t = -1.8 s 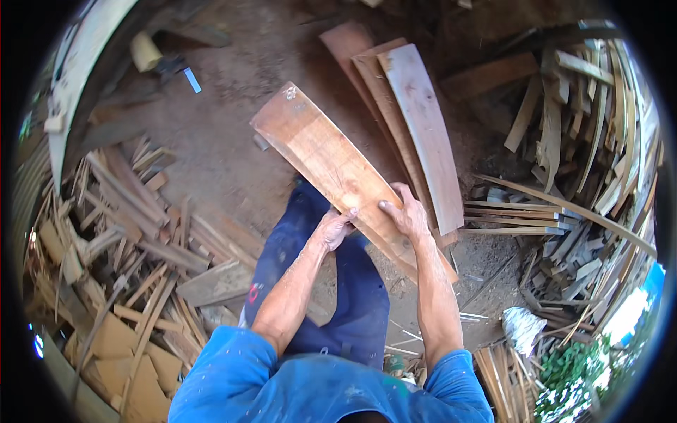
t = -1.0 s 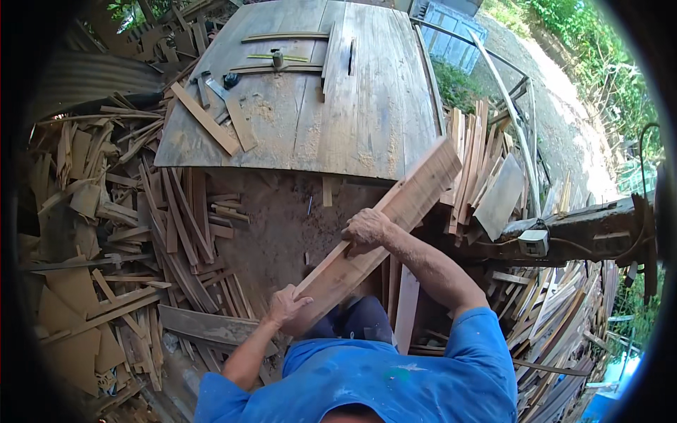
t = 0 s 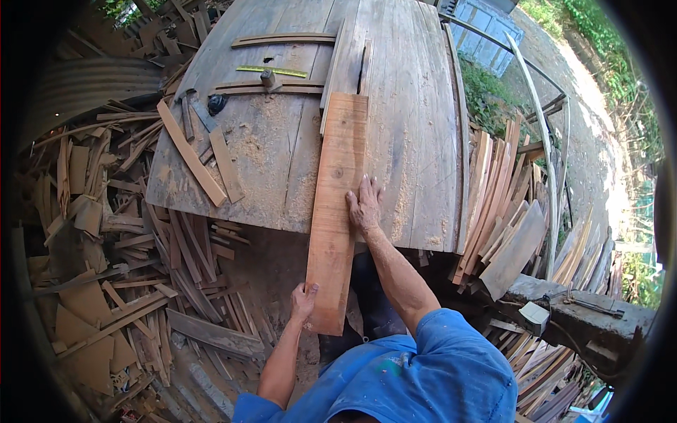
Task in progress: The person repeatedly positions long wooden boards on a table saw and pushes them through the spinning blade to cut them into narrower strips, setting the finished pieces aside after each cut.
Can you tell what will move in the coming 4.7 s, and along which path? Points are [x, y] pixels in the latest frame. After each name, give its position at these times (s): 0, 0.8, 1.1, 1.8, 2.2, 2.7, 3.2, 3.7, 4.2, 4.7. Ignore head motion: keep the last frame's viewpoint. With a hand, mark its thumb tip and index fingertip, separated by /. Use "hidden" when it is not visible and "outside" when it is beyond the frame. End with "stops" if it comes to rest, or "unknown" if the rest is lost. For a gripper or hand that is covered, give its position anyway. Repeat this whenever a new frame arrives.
reddish wooden board with a knot: [335, 209] [335, 195] [335, 190] [335, 173] [335, 162] [333, 160] [338, 164] [340, 159] [341, 140] [345, 121]
left hand: [320, 283]/[312, 287] [315, 265]/[309, 271] [316, 261]/[304, 260] [313, 293]/[319, 258] [311, 284]/[321, 239] [306, 276]/[316, 230] [303, 272]/[315, 227] [308, 268]/[318, 222] [314, 250]/[324, 200] [322, 225]/[331, 176]
right hand: [349, 194]/[366, 177] [350, 174]/[367, 160] [350, 169]/[367, 156] [348, 151]/[366, 139] [350, 134]/[366, 124] [339, 170]/[356, 161] [329, 257]/[344, 242] [334, 271]/[343, 234] [341, 251]/[346, 212] [348, 226]/[352, 185]

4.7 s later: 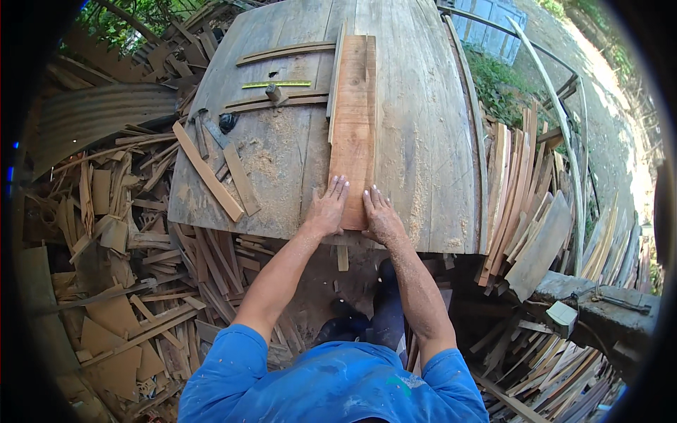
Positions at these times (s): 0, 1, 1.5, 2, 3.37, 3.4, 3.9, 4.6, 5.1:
reddish wooden board with a knot: [354, 127] [356, 97] [359, 82] [357, 71] [359, 49] [359, 48] [358, 43] [357, 44] [358, 34]
left hand: [341, 233]/[345, 184] [345, 174]/[349, 150] [348, 147]/[351, 127] [346, 130]/[350, 110] [353, 92]/[357, 77] [353, 91]/[357, 77] [352, 85]/[356, 71] [352, 95]/[355, 68] [350, 79]/[356, 60]
right hand: [366, 233]/[367, 191] [378, 191]/[377, 148] [379, 167]/[378, 127] [378, 149]/[377, 116] [386, 107]/[385, 92] [386, 107]/[384, 92] [385, 99]/[382, 85] stops

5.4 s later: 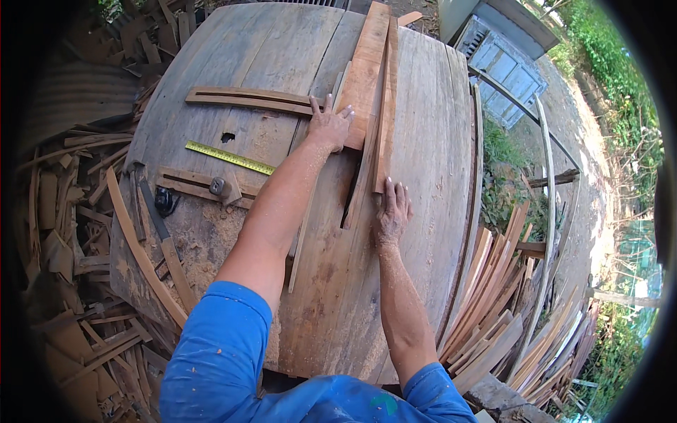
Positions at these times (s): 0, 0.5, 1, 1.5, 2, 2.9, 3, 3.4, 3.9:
reddish wooden board with a knot: [364, 72] [369, 56] [367, 53] [278, 73] [168, 238] [193, 219] stops
thin reddish wood strip: [387, 104] [399, 102] [396, 106] [397, 104] [403, 105] [424, 266] [421, 274] [156, 322] [163, 309]
left hand: [336, 146]/[350, 111] [351, 91]/[357, 79] [375, 77]/[347, 49] [279, 74]/[280, 70] [191, 315]/[166, 274] [257, 327]/[236, 306] [279, 365]/[265, 340] [219, 382]/[222, 377] [179, 326]/[170, 327]
right hand: [382, 197]/[391, 180] [388, 197]/[403, 180] [383, 198]/[404, 189] [389, 191]/[407, 185] [399, 187]/[417, 183] [410, 329]/[411, 328] [410, 345]/[416, 342] [242, 405]/[241, 386] [302, 390]/[307, 380]

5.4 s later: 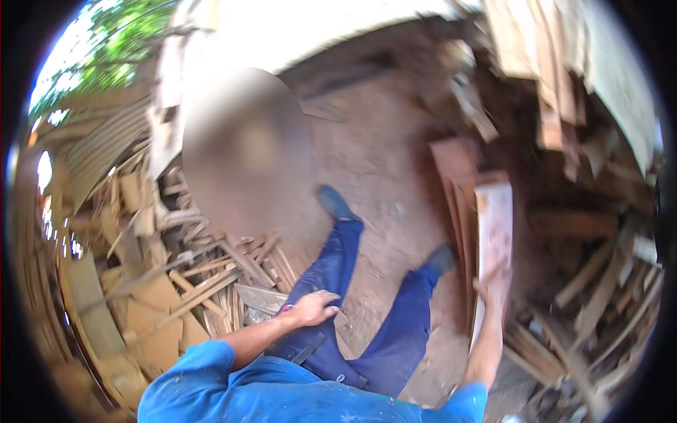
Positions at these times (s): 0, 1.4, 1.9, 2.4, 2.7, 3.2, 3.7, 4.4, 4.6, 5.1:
wide brown wooden board: [493, 259] [224, 89] [225, 73] [221, 64] [213, 54] [195, 39] [188, 28] [180, 15] [185, 5] outside
left hand: [337, 310]/[337, 296] [251, 59]/[248, 36] [255, 46]/[260, 34] [253, 39]/[257, 27] [252, 31]/[257, 21] [247, 45]/[231, 26] [253, 51]/[229, 33] [240, 37]/[225, 26] [231, 81]/[220, 57] [220, 129]/[214, 76]
right hand: [477, 281]/[508, 257] [265, 222]/[284, 190] [260, 199]/[280, 168] [252, 181]/[273, 154] [247, 167]/[264, 135] [240, 142]/[257, 113] [229, 137]/[253, 102] [238, 153]/[222, 95] [239, 145]/[225, 88] [238, 124]/[228, 73]

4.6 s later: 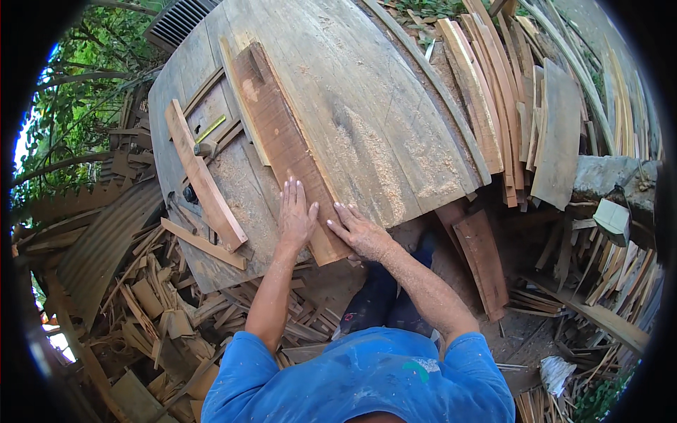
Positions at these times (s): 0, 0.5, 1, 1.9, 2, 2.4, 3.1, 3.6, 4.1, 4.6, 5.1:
wide brown wooden board: [288, 151] [282, 139] [278, 122] [266, 103] [264, 98] [263, 92] [255, 77] [251, 63] [246, 58] [243, 51] [241, 49]
left hand: [320, 207]/[296, 182] [319, 244]/[299, 202] [316, 230]/[297, 192] [308, 195]/[289, 158] [310, 190]/[290, 151] [299, 163]/[289, 140] [292, 145]/[274, 114] [286, 127]/[272, 98] [283, 111]/[267, 86] [274, 98]/[264, 77] [266, 91]/[257, 72]
right hand: [354, 257]/[331, 219] [345, 242]/[323, 203] [341, 221]/[317, 186] [334, 188]/[311, 151] [335, 182]/[314, 150] [340, 160]/[323, 140] [324, 130]/[309, 112] [316, 110]/[304, 93] [307, 99]/[296, 82] [302, 86]/[290, 71] [295, 80]/[286, 66]

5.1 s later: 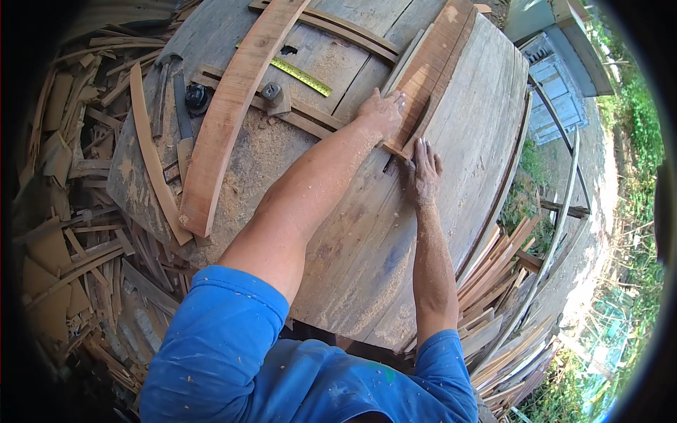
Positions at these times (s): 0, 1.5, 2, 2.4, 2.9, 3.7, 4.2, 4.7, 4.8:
wide brown wooden board: [427, 74] [447, 29] [447, 19] outside [245, 82] [226, 98] [204, 130] stops
thin brown wood strip: hidden [464, 77] [463, 78] [463, 73] [466, 83] [442, 210] [377, 258] [145, 255] [147, 235]
left hand: [383, 127]/[401, 102] [435, 50]/[434, 33] [452, 29]/[434, 17] [370, 12]/outside [220, 163]/[202, 124] [221, 163]/[198, 135] [271, 361]/[290, 302] [159, 277]/[156, 279] [162, 265]/[157, 267]
right hand: [408, 161]/[420, 141] [433, 163]/[448, 149] [426, 163]/[445, 151] [430, 158]/[446, 148] [439, 151]/[453, 143] [388, 297]/[402, 297] [303, 340]/[315, 340] [256, 332]/[255, 322] [276, 331]/[277, 322]

